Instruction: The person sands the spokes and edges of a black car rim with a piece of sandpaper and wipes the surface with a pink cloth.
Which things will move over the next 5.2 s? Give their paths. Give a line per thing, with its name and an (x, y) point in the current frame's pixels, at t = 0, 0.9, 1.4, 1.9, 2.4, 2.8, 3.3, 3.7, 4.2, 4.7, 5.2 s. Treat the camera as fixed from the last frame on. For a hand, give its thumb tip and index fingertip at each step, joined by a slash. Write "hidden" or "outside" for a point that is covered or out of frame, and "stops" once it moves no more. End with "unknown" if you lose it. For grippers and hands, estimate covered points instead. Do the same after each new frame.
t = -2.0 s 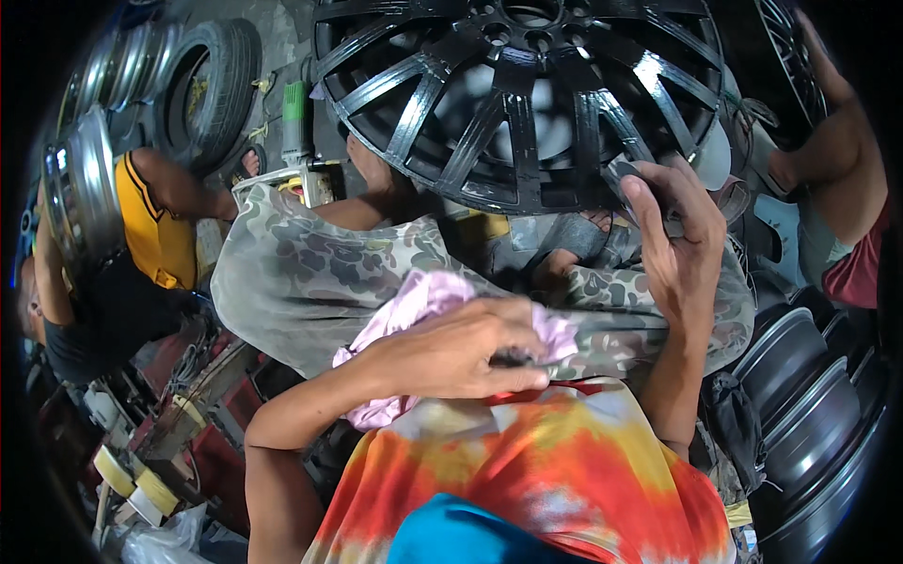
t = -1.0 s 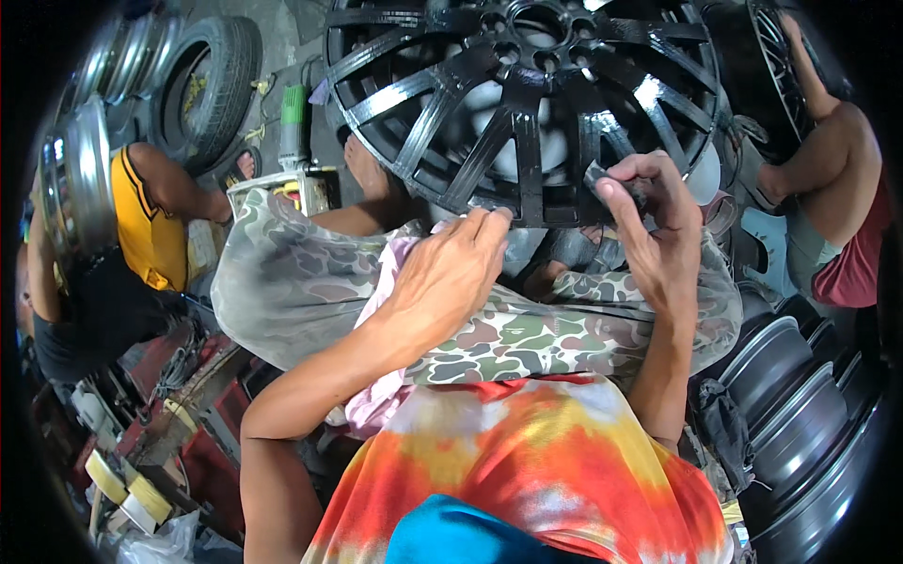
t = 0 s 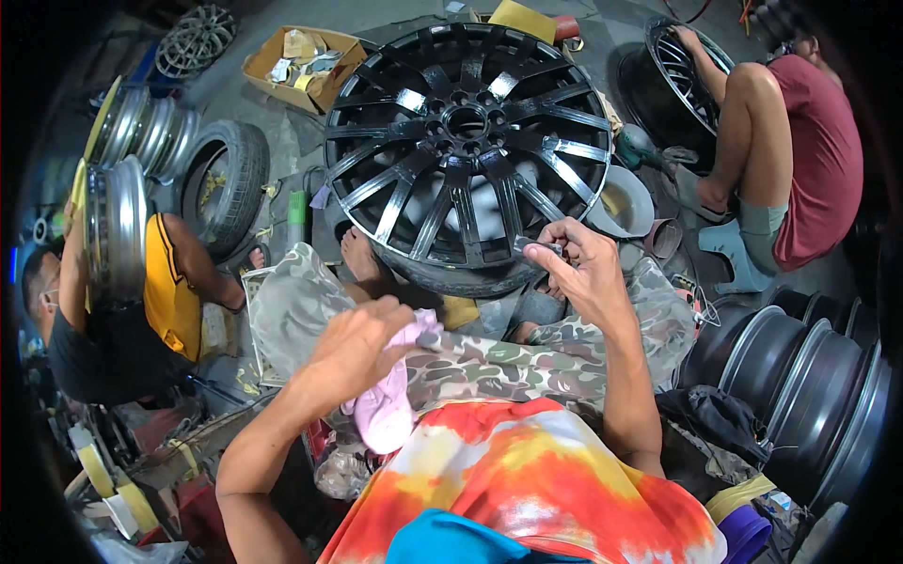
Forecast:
pink cloth: (389, 384) (431, 346) (431, 336) (447, 314) (433, 326) (430, 322) (436, 306) (494, 226) (541, 177) (532, 185) (532, 173)
small folded gray sandpaper: (536, 248) (543, 231) (546, 236) (611, 124) (606, 119) (602, 110) (604, 105) (617, 105) (644, 159) (649, 145) (661, 120)
left hand: (409, 349)/(404, 323) (442, 283)/(451, 262) (437, 274)/(443, 258) (452, 218)/(462, 217) (433, 223)/(443, 223) (434, 222)/(442, 224) (419, 217)/(423, 218) (472, 119)/(482, 129) (596, 116)/(587, 95) (604, 127)/(601, 117) (604, 166)/(608, 152)
right hand: (530, 251)/(547, 246) (532, 227)/(548, 229) (549, 234)/(556, 226) (610, 121)/(611, 111) (609, 125)/(607, 111) (604, 116)/(602, 108) (606, 111)/(606, 104) (622, 105)/(620, 99) (645, 162)/(647, 154) (652, 149)/(654, 146) (661, 125)/(661, 119)

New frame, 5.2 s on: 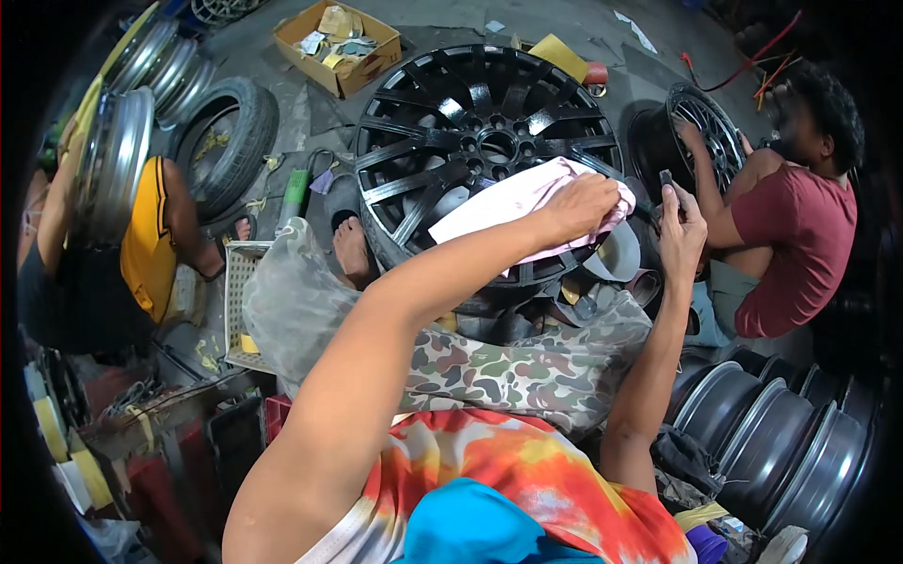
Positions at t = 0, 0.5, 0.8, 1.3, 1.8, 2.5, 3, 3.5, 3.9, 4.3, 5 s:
pink cloth: (533, 202) (452, 239) (373, 136) (476, 202) (290, 107) (443, 240) (433, 242) (445, 244) (400, 267) (361, 185) (441, 242)
small folded gray sandpaper: (666, 180) (643, 189) (643, 189) (629, 189) (650, 213) (635, 212) (641, 216) (635, 215) (649, 231) (639, 219) (637, 217)
left hand: (605, 209)/(611, 198) (402, 248)/(428, 245) (366, 147)/(372, 137) (449, 268)/(448, 259) (301, 112)/(297, 103) (430, 263)/(424, 261) (426, 250)/(429, 235) (438, 267)/(437, 247) (375, 235)/(371, 228) (364, 165)/(362, 155) (502, 289)/(495, 268)
right hand: (666, 185)/(665, 179) (651, 196)/(652, 189) (647, 197)/(648, 192) (635, 199)/(635, 194) (652, 215)/(651, 213) (636, 213)/(638, 210) (643, 220)/(644, 217) (637, 217)/(637, 213) (648, 230)/(647, 228) (638, 219)/(636, 218) (636, 218)/(636, 216)

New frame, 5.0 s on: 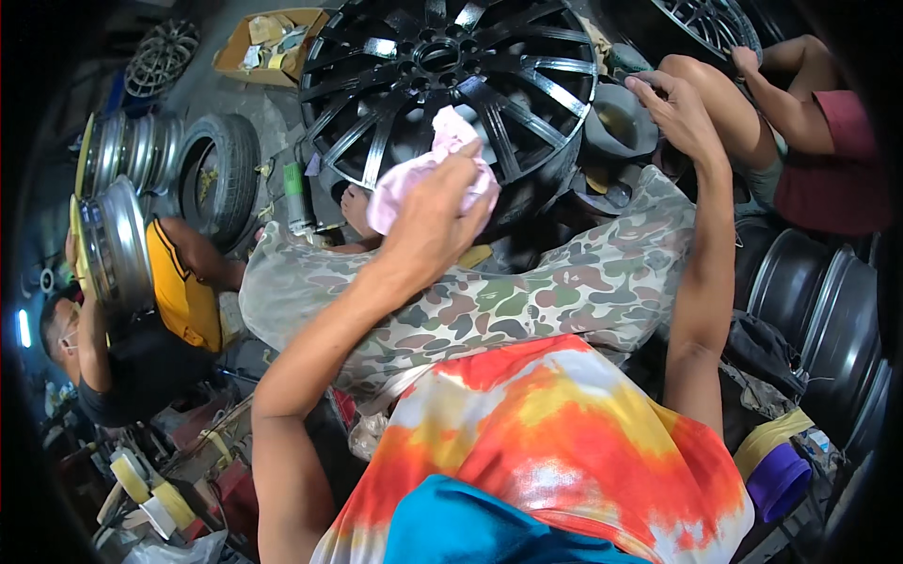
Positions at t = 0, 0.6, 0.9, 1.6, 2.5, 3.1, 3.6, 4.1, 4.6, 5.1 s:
pink cloth: (432, 176) (510, 193) (497, 146) (574, 84) (356, 333) stops
small folded gray sandpaper: (628, 79) (629, 83) (629, 86) (643, 76) (633, 64) (604, 30) (630, 69) (614, 47) (619, 57) (583, 101)
left hand: (489, 202)/(474, 182) (530, 171)/(514, 156) (541, 193)/(542, 174) (612, 115)/(609, 98) (322, 331)/(305, 313) (365, 74)/(350, 67) (378, 100)/(362, 85) (350, 123)/(333, 78) (374, 98)/(347, 74) (379, 93)/(349, 75)
right hand: (625, 79)/(628, 79) (629, 84)/(633, 84) (629, 85)/(632, 85) (637, 73)/(635, 72) (628, 67)/(631, 64) (592, 29)/(600, 29) (619, 64)/(630, 63) (603, 41)/(611, 40) (603, 55)/(616, 50) (575, 98)/(581, 94)

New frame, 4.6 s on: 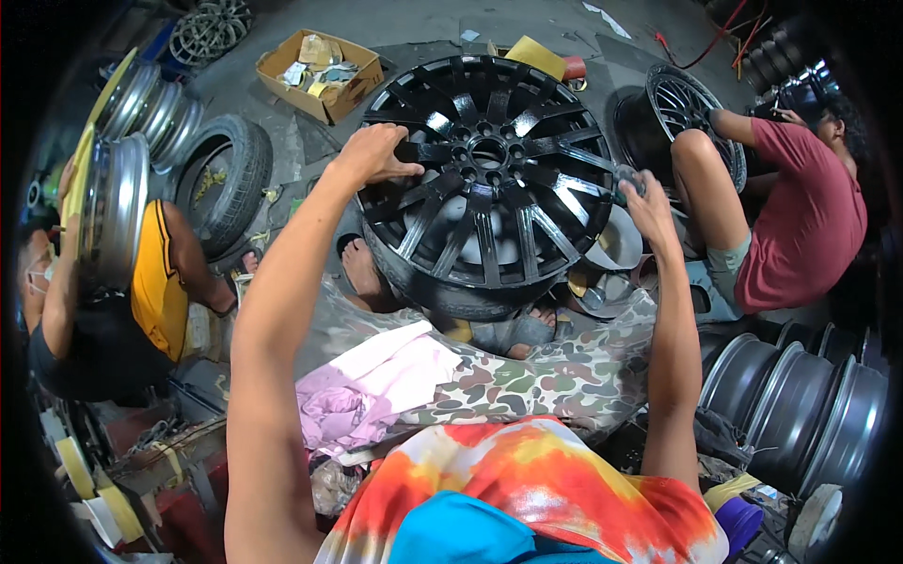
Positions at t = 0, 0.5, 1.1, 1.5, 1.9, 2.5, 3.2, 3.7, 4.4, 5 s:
black multi-spoke car rim: (487, 154) (484, 153) (494, 157) (489, 156) (482, 158) (493, 159) (456, 158) (488, 161) stops
small folded gray sandpaper: (629, 183) (591, 217) (587, 138) (574, 136) (561, 208) (584, 153) (535, 212) (640, 340) (585, 359) (574, 364)
left hand: (417, 168)/(398, 135) (422, 165)/(397, 136) (379, 202)/(365, 225) (391, 187)/(384, 224) (362, 114)/(345, 130) (368, 176)/(373, 205) (363, 101)/(348, 97) (442, 189)/(439, 156) (436, 184)/(418, 133) (424, 182)/(410, 134)
right hand: (618, 180)/(628, 176) (587, 215)/(589, 210) (582, 139)/(594, 131) (570, 139)/(580, 128) (559, 208)/(568, 199) (580, 151)/(591, 141) (537, 222)/(544, 206) (640, 332)/(645, 333) (584, 356)/(591, 357) (573, 360)/(580, 357)

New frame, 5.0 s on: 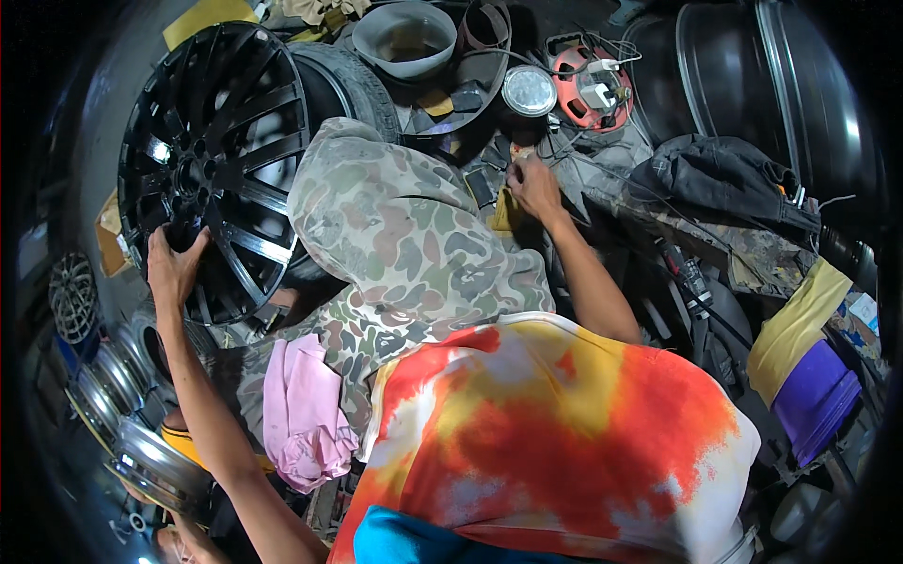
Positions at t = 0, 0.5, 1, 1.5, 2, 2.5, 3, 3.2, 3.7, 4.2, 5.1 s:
pink cloth: (306, 412) (306, 412) (306, 412) (306, 412) (306, 412) (306, 412) (302, 414) (238, 436) (294, 162) (295, 213) (191, 271)
square gray sandpaper piece: hidden hidden hidden hidden (491, 144) (420, 28) (435, 44) (430, 38) (435, 56) (439, 37) outside
left hand: (204, 231)/(166, 221) (205, 249)/(161, 237) (213, 249)/(166, 231) (211, 244)/(164, 228) (213, 240)/(164, 224) (250, 326)/(221, 303) (278, 414)/(268, 413) (160, 387)/(167, 394) (291, 107)/(247, 93) (287, 226)/(272, 211) (214, 321)/(198, 292)
right hand: (509, 170)/(515, 161) (487, 117)/(491, 113) (475, 88)/(483, 89) (472, 157)/(484, 141) (492, 129)/(496, 134) (413, 33)/(424, 23) (431, 49)/(437, 38) (417, 46)/(426, 38) (422, 62)/(435, 55) (427, 44)/(429, 28) (363, 1)/outside

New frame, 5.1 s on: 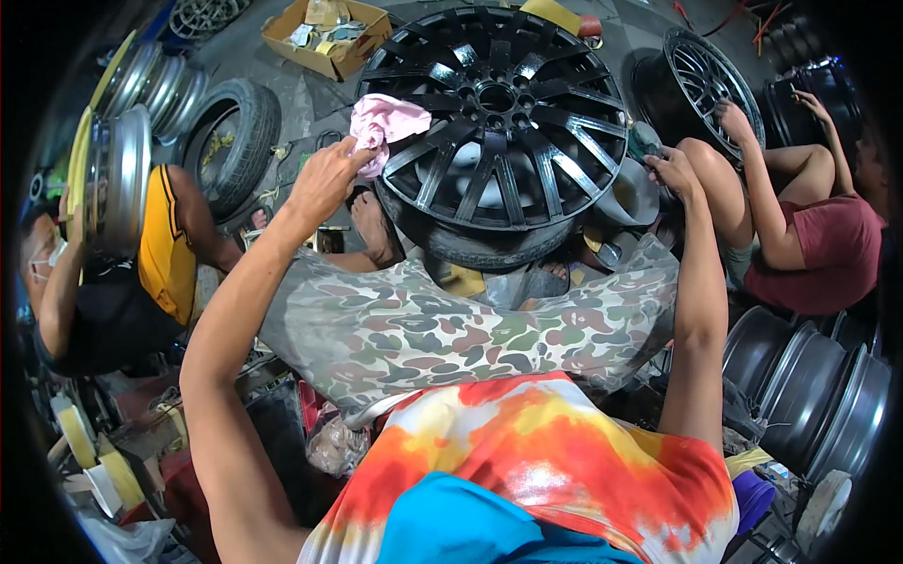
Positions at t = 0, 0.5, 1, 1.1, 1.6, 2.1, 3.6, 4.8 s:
pink cloth: (384, 127) (418, 188) (517, 203) (516, 203) (434, 176) (374, 187) (479, 124) (483, 122)
square gray sandpaper piece: (653, 152) (649, 157) (638, 142) (644, 136) (659, 117) (662, 97) (619, 181) (628, 171)
left hand: (348, 175)/(373, 145) (418, 205)/(437, 197) (523, 241)/(541, 217) (528, 241)/(544, 220) (399, 111)/(415, 113) (368, 107)/(368, 118) (595, 169)/(587, 149) (601, 164)/(593, 148)
right hand: (641, 153)/(645, 161) (638, 158)/(640, 161) (628, 146)/(631, 143) (630, 140)/(634, 138) (645, 105)/(641, 114) (645, 90)/(651, 99) (618, 185)/(619, 176) (628, 178)/(628, 172)

